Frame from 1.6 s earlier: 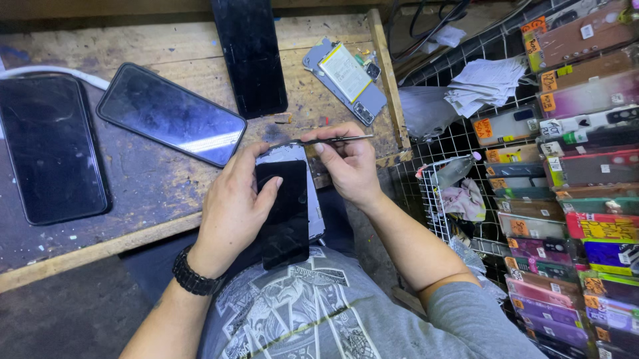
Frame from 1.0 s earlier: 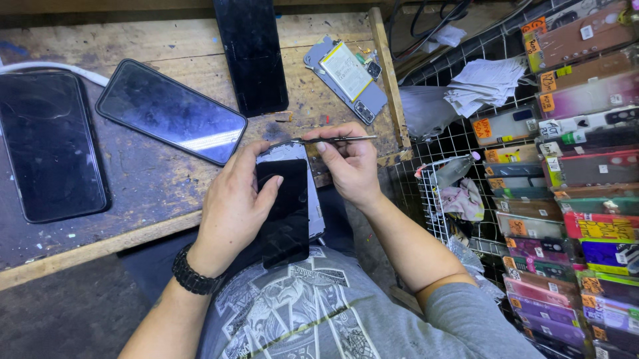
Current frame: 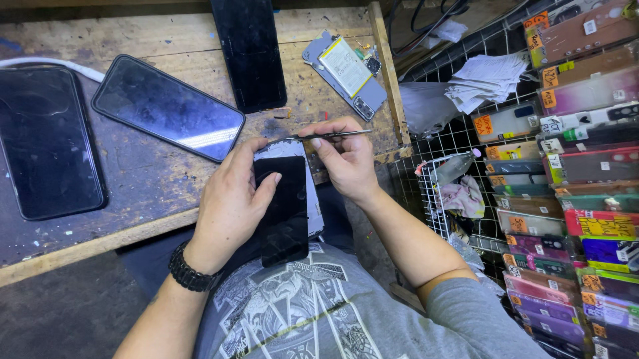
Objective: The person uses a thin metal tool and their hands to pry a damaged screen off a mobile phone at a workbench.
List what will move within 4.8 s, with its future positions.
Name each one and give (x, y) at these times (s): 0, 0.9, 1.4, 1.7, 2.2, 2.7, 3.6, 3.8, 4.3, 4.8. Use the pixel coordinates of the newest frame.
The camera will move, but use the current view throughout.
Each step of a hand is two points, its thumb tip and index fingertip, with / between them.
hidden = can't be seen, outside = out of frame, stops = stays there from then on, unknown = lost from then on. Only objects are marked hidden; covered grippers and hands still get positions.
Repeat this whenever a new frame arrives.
thin metal tweezers: (332, 135) (333, 136) (328, 136) (331, 136) (331, 136) (325, 138) (332, 138) (342, 134) (296, 133) (297, 137)
right hand: (315, 142)/(320, 131) (317, 143)/(322, 132) (311, 145)/(315, 134) (316, 143)/(320, 132) (315, 141)/(320, 132) (310, 144)/(311, 136) (315, 143)/(318, 134) (327, 133)/(327, 123) (295, 154)/(288, 140) (285, 149)/(283, 137)

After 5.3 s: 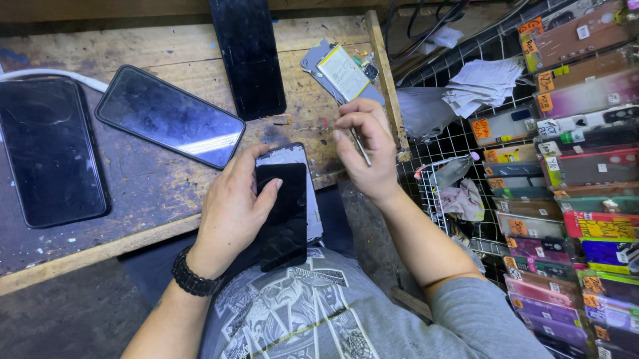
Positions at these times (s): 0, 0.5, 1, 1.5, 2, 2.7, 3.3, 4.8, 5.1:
thin metal tweezers: (356, 140) (351, 166) (345, 181) (334, 194) (329, 189) (335, 191) (332, 191) (330, 194) (327, 196)
right hand: (339, 135)/(341, 127) (339, 171)/(336, 158) (335, 178)/(334, 171) (322, 184)/(323, 176) (318, 181)/(321, 170) (323, 181)/(324, 173) (320, 182)/(323, 173) (317, 182)/(320, 173) (315, 183)/(317, 175)

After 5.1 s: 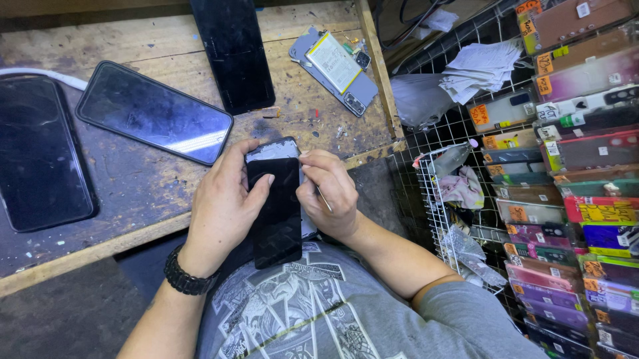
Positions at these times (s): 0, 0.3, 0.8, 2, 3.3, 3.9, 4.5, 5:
thin metal tweezers: (318, 187) (317, 187) (332, 162) (349, 135) (344, 168) (340, 166) (333, 158) (320, 157)
left hand: (270, 179)/(255, 144) (269, 178)/(253, 142) (268, 176)/(253, 140) (268, 176)/(242, 135) (271, 172)/(255, 141) stops
right hand: (305, 174)/(307, 167) (307, 174)/(308, 166) (326, 160)/(323, 146) (334, 138)/(329, 121) (327, 169)/(324, 159) (326, 166)/(333, 160) (318, 160)/(323, 154) (304, 160)/(304, 152)

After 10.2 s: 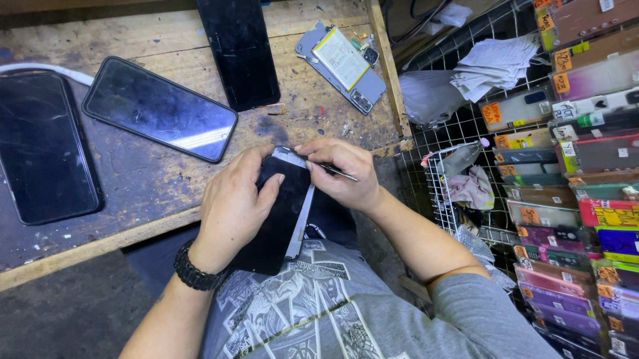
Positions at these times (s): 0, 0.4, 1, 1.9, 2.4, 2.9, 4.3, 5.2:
phone with loose black screen: (275, 209) (274, 209) (275, 208) (277, 187) (281, 169) (278, 163) (278, 161) (281, 157)
thin metal tweezers: (327, 168) (325, 165) (326, 160) (331, 155) (351, 146) (347, 155) (344, 156) (350, 149)
left hand: (280, 177)/(268, 148) (280, 176)/(268, 148) (281, 176)/(269, 147) (282, 168)/(273, 135) (299, 174)/(276, 139) (293, 188)/(274, 133) (294, 185)/(272, 129) (293, 181)/(271, 126)
right hand: (308, 164)/(312, 158) (308, 165)/(310, 158) (308, 159)/(313, 149) (311, 154)/(307, 140) (326, 136)/(321, 129) (321, 140)/(320, 130) (318, 156)/(315, 137) (324, 151)/(323, 135)

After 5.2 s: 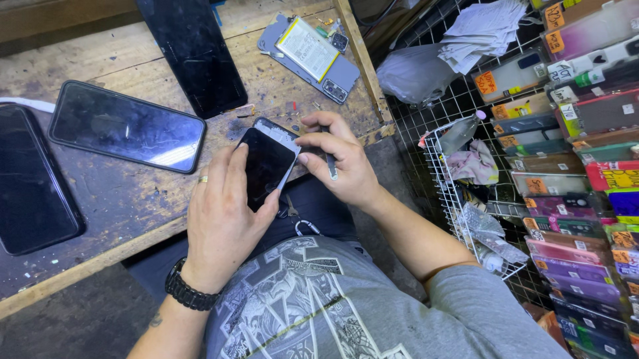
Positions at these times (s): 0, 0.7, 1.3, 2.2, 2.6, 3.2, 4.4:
phone with loose black screen: (260, 174) (261, 174) (263, 176) (262, 177) (262, 177) (262, 180) (243, 179)
thin metal tweezers: (329, 156) (325, 161) (336, 171) (329, 181) (324, 208) (314, 167) (316, 158)
left hand: (275, 195)/(243, 145) (276, 195)/(245, 145) (276, 196)/(247, 147) (275, 196)/(246, 148) (276, 196)/(246, 148) (278, 200)/(253, 151) (263, 213)/(252, 154)
right hand: (303, 161)/(300, 146) (301, 156)/(302, 155) (313, 170)/(313, 167) (307, 200)/(310, 196) (309, 229)/(304, 220) (304, 164)/(286, 145) (287, 196)/(291, 160)

